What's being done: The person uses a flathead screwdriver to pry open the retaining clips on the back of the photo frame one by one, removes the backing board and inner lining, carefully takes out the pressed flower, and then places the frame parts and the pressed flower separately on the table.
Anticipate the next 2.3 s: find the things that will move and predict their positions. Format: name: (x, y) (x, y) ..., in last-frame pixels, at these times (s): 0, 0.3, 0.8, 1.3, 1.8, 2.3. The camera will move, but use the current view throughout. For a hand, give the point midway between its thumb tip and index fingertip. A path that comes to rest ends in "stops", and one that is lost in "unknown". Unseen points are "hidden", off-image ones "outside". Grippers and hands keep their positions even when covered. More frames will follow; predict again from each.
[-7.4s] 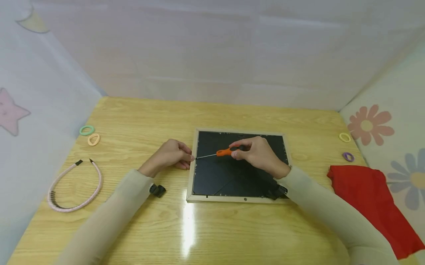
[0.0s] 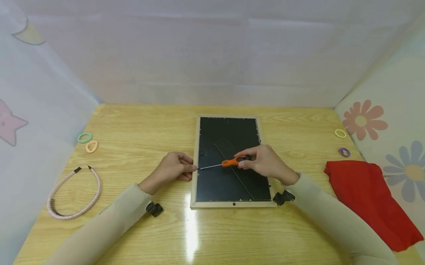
orange and black screwdriver: (226, 163) (225, 165) (208, 160) (184, 155) (196, 153) (225, 118)
left hand: (190, 166) (190, 166) (190, 166) (189, 162) (188, 167) (192, 137)
right hand: (231, 161) (230, 165) (205, 154) (173, 155) (183, 149) (227, 116)

